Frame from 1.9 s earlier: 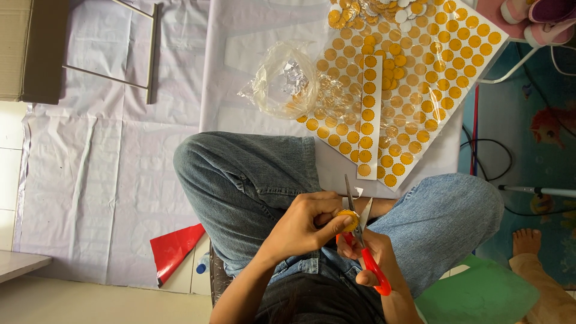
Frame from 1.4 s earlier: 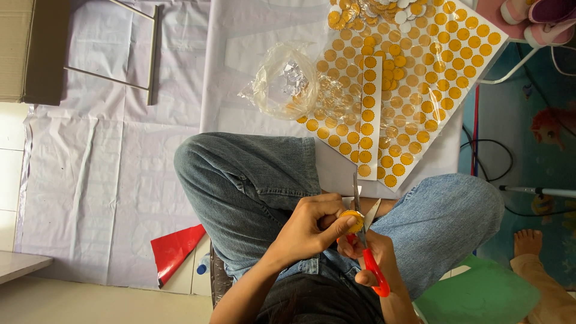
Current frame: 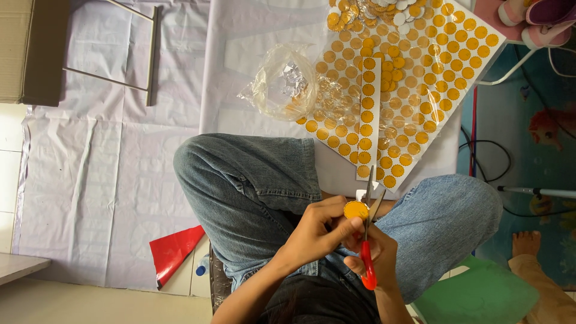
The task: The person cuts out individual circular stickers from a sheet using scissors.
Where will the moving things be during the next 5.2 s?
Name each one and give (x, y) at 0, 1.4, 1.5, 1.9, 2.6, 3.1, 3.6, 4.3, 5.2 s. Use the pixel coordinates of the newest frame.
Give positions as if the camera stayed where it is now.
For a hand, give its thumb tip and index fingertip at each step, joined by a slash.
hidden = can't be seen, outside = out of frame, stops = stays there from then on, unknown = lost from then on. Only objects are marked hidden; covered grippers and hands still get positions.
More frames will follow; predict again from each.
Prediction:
left hand: (361, 220)/(361, 231) (348, 213)/(322, 227) (348, 213)/(322, 227) (348, 218)/(329, 231) (349, 220)/(335, 233) (336, 214)/(328, 223) (345, 215)/(337, 235) (346, 218)/(326, 236) (351, 220)/(337, 240)
right hand: (347, 260)/(350, 237) (357, 276)/(338, 239) (356, 275)/(340, 241) (357, 278)/(349, 253) (355, 279)/(350, 254) (357, 277)/(349, 253) (356, 277)/(350, 251) (354, 277)/(350, 253) (347, 271)/(348, 248)

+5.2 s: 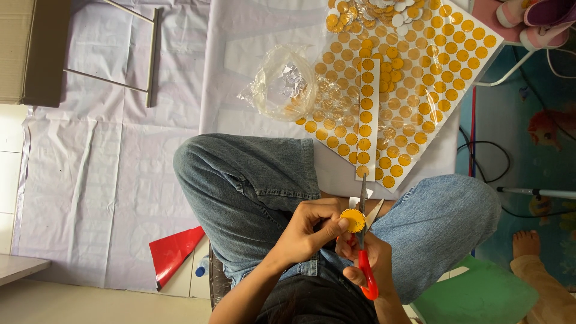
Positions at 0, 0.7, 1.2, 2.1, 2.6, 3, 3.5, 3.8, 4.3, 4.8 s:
red-handled scissors: (361, 243) (358, 239) (355, 236) (353, 234) (352, 235) (352, 235) (352, 234) (350, 231) (351, 232) (359, 244)
round yellow sticker: (352, 221) (349, 213) (344, 208) (339, 204) (340, 204) (338, 206) (339, 207) (335, 204) (338, 205) (345, 218)
left hand: (349, 219)/(336, 239) (344, 211)/(340, 230) (338, 205)/(329, 222) (332, 201)/(324, 217) (333, 201)/(320, 218) (333, 200)/(317, 219) (334, 202)/(323, 219) (331, 199)/(319, 217) (332, 200)/(317, 218) (339, 213)/(318, 228)
right hand: (346, 270)/(347, 248) (343, 265)/(346, 252) (354, 274)/(333, 232) (349, 271)/(328, 222) (351, 270)/(324, 216) (352, 271)/(328, 225) (352, 270)/(326, 222) (349, 268)/(324, 226) (350, 268)/(328, 227) (359, 285)/(342, 253)

